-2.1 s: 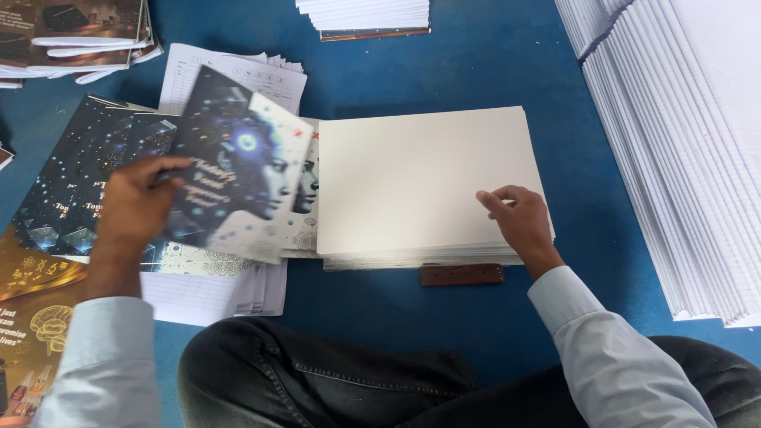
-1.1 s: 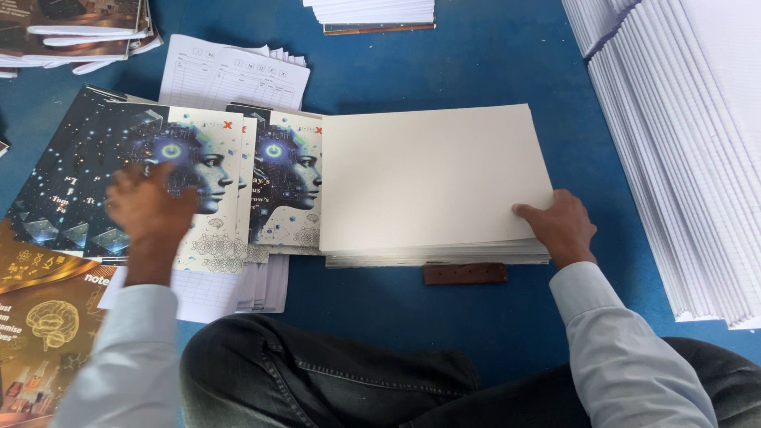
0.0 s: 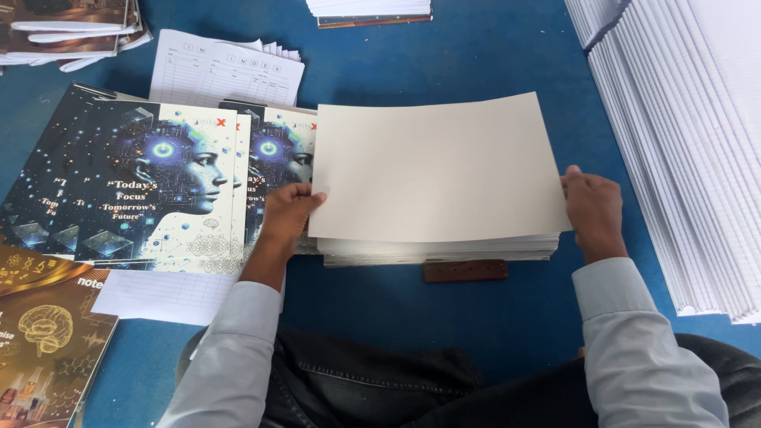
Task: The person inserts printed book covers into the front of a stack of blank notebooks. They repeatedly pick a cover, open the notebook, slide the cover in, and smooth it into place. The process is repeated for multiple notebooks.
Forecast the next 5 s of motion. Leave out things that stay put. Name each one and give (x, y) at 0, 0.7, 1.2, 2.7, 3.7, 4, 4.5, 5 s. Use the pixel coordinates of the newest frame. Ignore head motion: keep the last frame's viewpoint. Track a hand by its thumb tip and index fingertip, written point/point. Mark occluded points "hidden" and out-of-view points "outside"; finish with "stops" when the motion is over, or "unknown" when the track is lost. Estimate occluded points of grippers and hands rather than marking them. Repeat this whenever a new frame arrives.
printed notebook cover with robot face: (434, 172) (463, 170) (446, 161) (427, 165) (425, 169) stops
left hand: (323, 195)/(320, 193) (369, 199)/(361, 184) (376, 200)/(368, 187) (379, 190)/(366, 180) (374, 194)/(370, 185) (375, 190)/(376, 162) (401, 201)/(396, 172) (404, 212)/(402, 165)
right hand: (574, 167)/(559, 189) (571, 137)/(550, 150) (453, 179)/(446, 163) (434, 163)/(444, 128) (430, 169)/(438, 137) (431, 170)/(439, 139) (433, 183)/(443, 180) (465, 271)/(465, 271)

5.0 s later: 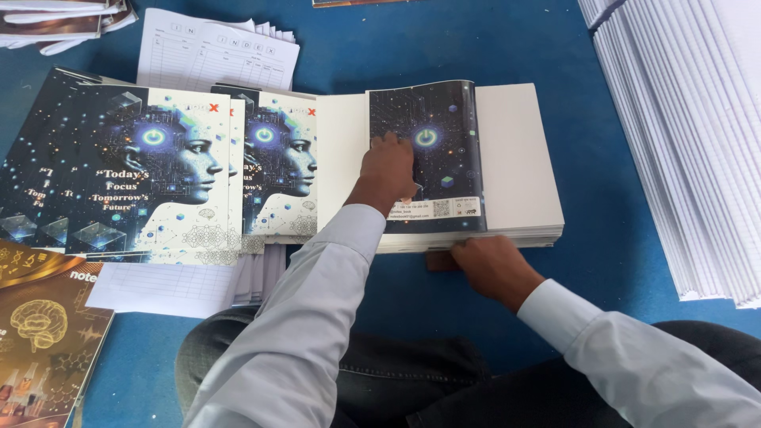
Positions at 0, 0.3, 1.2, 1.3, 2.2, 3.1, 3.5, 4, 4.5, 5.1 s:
printed notebook cover with robot face: (426, 157) (426, 159) (433, 156) (433, 155) (434, 139) (428, 125) (431, 134) (442, 152) (449, 155) (460, 145)
brown wooden creasing block: (458, 260) (456, 261) (460, 270) (461, 274) (470, 182) (474, 86) (469, 113) (468, 197) (469, 246) (471, 271)
left hand: (404, 199)/(401, 150) (408, 194)/(420, 143) (406, 192)/(418, 144) (405, 193)/(419, 144) (405, 190)/(418, 146) (406, 188)/(419, 144) (407, 190)/(420, 145) (406, 189)/(419, 145) (406, 191)/(419, 148) (407, 185)/(405, 165)
right hand: (467, 259)/(467, 258) (467, 264)/(470, 264) (467, 269)/(463, 264) (466, 275)/(460, 268) (477, 186)/(463, 165) (476, 90)/(477, 63) (475, 119)/(467, 93) (477, 203)/(461, 182) (481, 248)/(467, 237) (481, 195)/(484, 190)

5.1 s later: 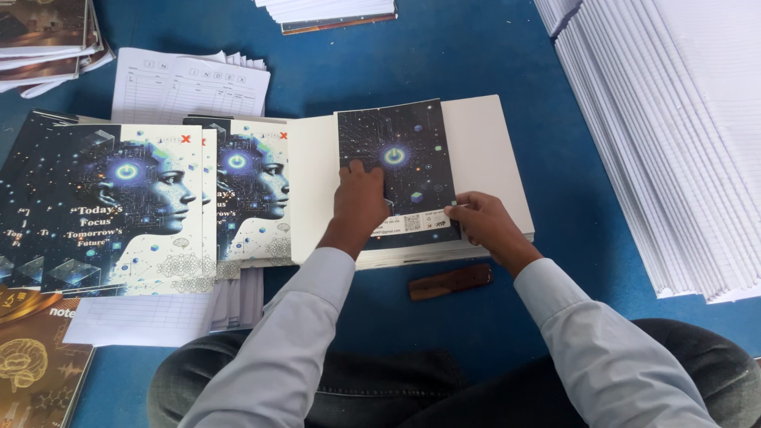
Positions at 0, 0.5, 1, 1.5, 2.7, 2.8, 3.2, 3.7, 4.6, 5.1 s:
printed notebook cover with robot face: (397, 172) (388, 157) (305, 136) (158, 181) (216, 205) stops
printed notebook cover with robot face: (485, 160) (485, 160) (485, 160) (485, 160) (399, 177) (400, 178) (408, 176) (411, 174) (376, 167) (379, 168)
left hand: (378, 204)/(375, 184) (451, 211)/(415, 163) (269, 176)/(269, 163) (98, 225)/(93, 217) (279, 198)/(250, 194) (283, 199)/(264, 199) (303, 206)/(292, 190) (331, 201)/(321, 182) (354, 195)/(330, 215) (356, 200)/(335, 206)
right hand: (448, 211)/(453, 205) (469, 171)/(434, 186) (450, 194)/(451, 200) (483, 204)/(533, 190) (519, 171)/(523, 157) (522, 168)/(523, 157) (536, 151)/(524, 154) (496, 143)/(483, 129) (377, 200)/(395, 150) (402, 175)/(409, 143)

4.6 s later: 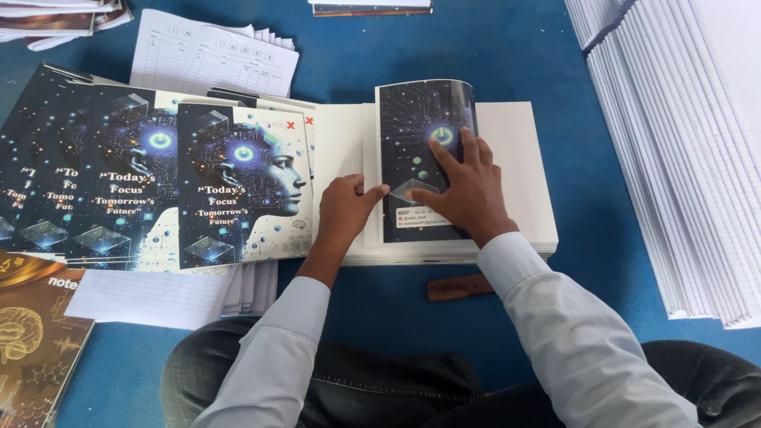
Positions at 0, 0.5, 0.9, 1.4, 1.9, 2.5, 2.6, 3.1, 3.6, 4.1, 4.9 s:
brown wooden creasing block: (465, 287) (465, 287) (465, 287) (465, 287) (465, 287) (465, 287) (465, 287) (462, 288) (460, 280) (467, 215) (478, 114)
left hand: (387, 187)/(360, 205) (388, 193)/(365, 196) (380, 193)/(365, 204) (376, 192)/(365, 203) (373, 193)/(370, 189) (391, 196)/(391, 185) (395, 204)/(394, 184) (401, 215)/(400, 187) (403, 210)/(427, 157) (401, 205)/(426, 159) (411, 192)/(427, 155)
right hand: (411, 194)/(435, 145) (440, 172)/(450, 139) (434, 174)/(445, 140) (431, 175)/(442, 143) (429, 181)/(438, 151) (446, 194)/(443, 184) (452, 227)/(459, 228) (479, 284)/(477, 282) (474, 282)/(470, 274) (487, 223)/(459, 201) (493, 123)/(481, 94)

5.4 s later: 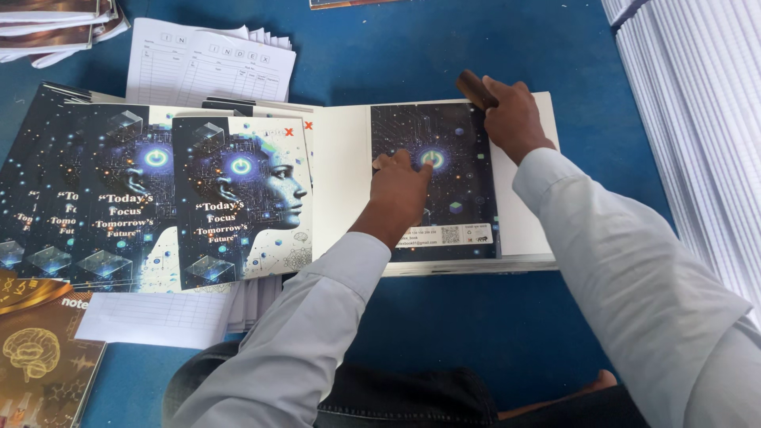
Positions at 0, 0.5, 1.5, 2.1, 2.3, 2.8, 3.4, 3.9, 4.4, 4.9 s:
printed notebook cover with robot face: (433, 181) (431, 181) (428, 183) (430, 180) (430, 173) (407, 146) (205, 170) (182, 196) (235, 204) (231, 209)
brown wooden creasing block: (480, 95) (480, 186) (483, 288) (501, 309) stops
left hand: (403, 212)/(428, 162) (403, 207)/(426, 166) (403, 207)/(427, 167) (406, 204)/(415, 178) (449, 236)/(451, 192) (424, 199)/(433, 169) (149, 209)/(136, 196) (99, 248)/(41, 254) (187, 241)/(164, 209) (297, 248)/(263, 202)
right hand: (496, 109)/(488, 77) (495, 194)/(477, 169) (502, 289)/(488, 278) (485, 237)/(496, 217) (488, 223)/(480, 215) (511, 202)/(492, 205) (515, 212)/(527, 198) (517, 222)/(554, 215) (515, 223)/(563, 207) (517, 219)/(561, 203)

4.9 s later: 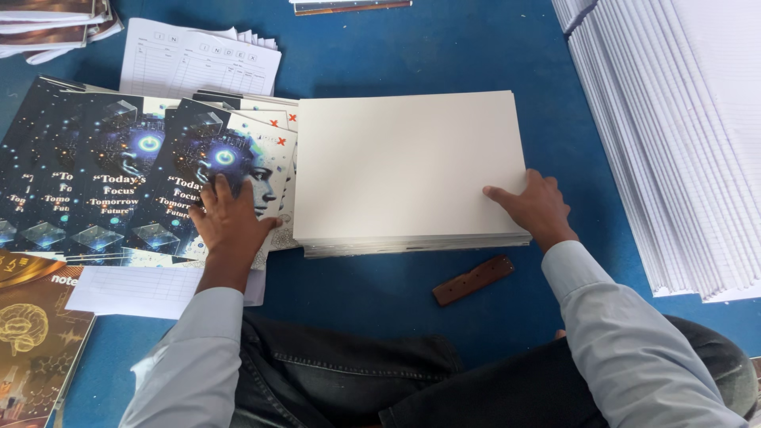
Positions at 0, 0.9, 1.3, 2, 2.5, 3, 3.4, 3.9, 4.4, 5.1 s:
printed notebook cover with robot face: (216, 187) (237, 191) (233, 185) stops
printed notebook cover with robot face: (409, 165) (421, 164) (424, 152) (460, 146) (440, 141) (415, 135) (414, 152) (413, 152) stops
left hand: (281, 224)/(247, 180) (347, 214)/(321, 188) (298, 181)/(288, 177) (340, 177)/(335, 166) (350, 179)/(345, 167) (351, 181)/(348, 171) (352, 185)/(350, 188) (362, 185)/(348, 175) (355, 186)/(349, 174) (348, 186)/(351, 170)
right hand: (485, 192)/(525, 179) (519, 168)/(544, 158) (543, 150)/(548, 141) (575, 105)/(547, 100) (456, 144)/(464, 108) (418, 167)/(425, 115) (411, 182)/(413, 134) (409, 180)/(414, 136) (403, 181)/(409, 135) (400, 183)/(405, 139)

